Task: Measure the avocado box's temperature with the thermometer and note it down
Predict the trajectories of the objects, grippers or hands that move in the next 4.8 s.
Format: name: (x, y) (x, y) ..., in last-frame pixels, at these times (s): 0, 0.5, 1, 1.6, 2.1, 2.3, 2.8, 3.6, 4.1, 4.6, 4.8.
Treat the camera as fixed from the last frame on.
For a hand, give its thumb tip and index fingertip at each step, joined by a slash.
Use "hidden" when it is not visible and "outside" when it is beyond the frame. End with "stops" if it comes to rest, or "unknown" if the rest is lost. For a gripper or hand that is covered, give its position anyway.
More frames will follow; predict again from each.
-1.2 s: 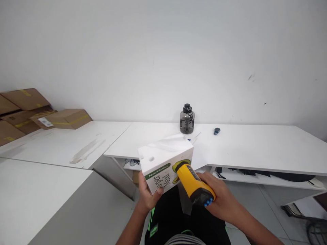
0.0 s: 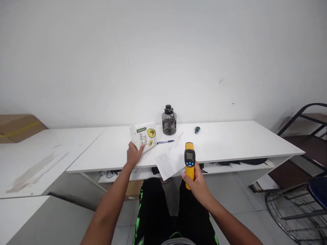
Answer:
yellow infrared thermometer: (190, 161) (198, 143) (195, 145) stops
blue pen: (165, 142) (165, 142) (165, 142) (163, 142) (172, 150) stops
left hand: (144, 144)/(136, 142) (146, 147)/(137, 144) (148, 145)/(138, 143) stops
right hand: (184, 172)/(186, 161) (199, 149)/(202, 143) (176, 153)/(175, 147) (171, 140)/(170, 140) (163, 146)/(163, 151) (162, 148)/(167, 154) (162, 150)/(168, 153) (163, 148)/(169, 153) (163, 148)/(168, 153) (164, 147)/(167, 153) (164, 144)/(164, 150)

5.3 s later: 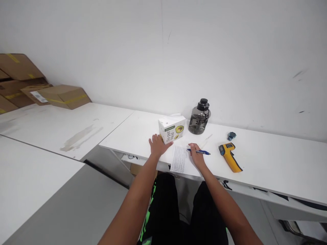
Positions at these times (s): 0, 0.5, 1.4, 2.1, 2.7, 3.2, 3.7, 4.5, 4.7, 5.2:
white avocado Super Meal box: (172, 129) (172, 129) (172, 129) (170, 132) (167, 128) (167, 129) (166, 128) (190, 165) (198, 172) (198, 176)
yellow infrared thermometer: (230, 156) (230, 156) (230, 156) (226, 153) (231, 152) (232, 153) (228, 155) (235, 197) (240, 225) (238, 228)
blue pen: (199, 151) (199, 151) (190, 149) (184, 150) stops
left hand: (172, 142)/(160, 135) (172, 142)/(160, 136) (169, 142)/(159, 136) (167, 142)/(160, 137) (163, 137)/(157, 136) (163, 137)/(157, 135) (159, 135)/(156, 135) (172, 182)/(162, 161) (176, 189)/(164, 165) (176, 198)/(162, 168)
right hand: (192, 144)/(188, 146) (192, 144)/(188, 145) (194, 150)/(192, 139) (221, 153)/(229, 146) (224, 153)/(235, 148) (225, 154)/(236, 149) (224, 158)/(228, 154) unknown

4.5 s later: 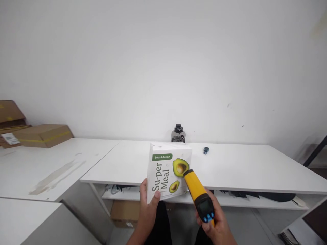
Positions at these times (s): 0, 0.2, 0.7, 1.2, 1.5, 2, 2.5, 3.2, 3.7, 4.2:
white avocado Super Meal box: (169, 171) (175, 176) (175, 178) (173, 180) (172, 181) (173, 182) (150, 168) (150, 156) stops
yellow infrared thermometer: (201, 188) (200, 200) (199, 203) (201, 208) (201, 210) (202, 213) (216, 191) (216, 183) (205, 182) (205, 189)
left hand: (156, 188)/(148, 178) (159, 193)/(150, 181) (159, 199)/(148, 182) (157, 208)/(144, 184) (155, 208)/(144, 184) (155, 209)/(144, 184) (145, 181)/(134, 178) (153, 168)/(141, 166) stops

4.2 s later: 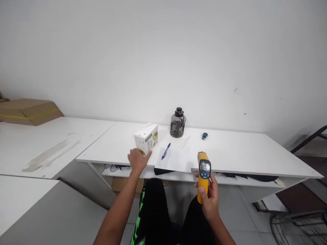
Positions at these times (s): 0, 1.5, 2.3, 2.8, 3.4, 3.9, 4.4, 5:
yellow infrared thermometer: (203, 174) (198, 146) (200, 151) stops
blue pen: (166, 151) (166, 151) (179, 149) (179, 151) stops
right hand: (201, 185)/(206, 171) (194, 152)/(195, 147) (172, 149)/(172, 149) (172, 149)/(173, 155) stops

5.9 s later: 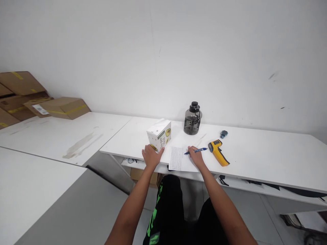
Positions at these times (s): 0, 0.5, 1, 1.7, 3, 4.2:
blue pen: (196, 150) (197, 152) (196, 152) (189, 154) (176, 142) (176, 142)
right hand: (188, 147)/(189, 154) (191, 144)/(187, 148) (188, 146)/(185, 150) (189, 150)/(187, 144) (188, 150)/(185, 143) (211, 152)/(216, 148)

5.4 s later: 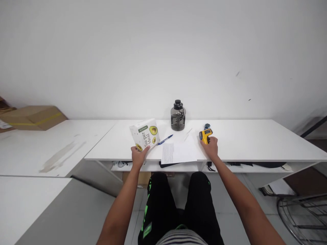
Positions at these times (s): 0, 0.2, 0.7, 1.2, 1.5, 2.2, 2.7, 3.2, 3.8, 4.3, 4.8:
white avocado Super Meal box: (145, 135) (133, 138) (148, 147) (160, 155) (160, 157) (162, 157) (157, 164) (158, 164) (160, 163) (165, 163) (149, 155)
yellow infrared thermometer: (206, 136) (211, 140) (183, 157) (192, 171) (196, 178) (198, 184) (195, 194) (197, 196) (197, 192) (198, 187) (191, 169)
left hand: (148, 145)/(138, 147) (139, 148)/(131, 151) (150, 166)/(143, 160) (155, 180)/(143, 168) (156, 185)/(144, 168) (158, 188)/(145, 168) (156, 194)/(143, 169) (156, 196)/(143, 170) (156, 193)/(142, 170) (158, 191)/(145, 175) (150, 172)/(138, 170)
right hand: (201, 140)/(208, 136) (203, 143)/(209, 139) (190, 169)/(187, 169) (203, 192)/(186, 170) (210, 205)/(189, 169) (215, 216)/(194, 170) (211, 229)/(197, 178) (213, 230)/(197, 177) (213, 226)/(195, 176) (214, 216)/(199, 173) (197, 181)/(187, 177)

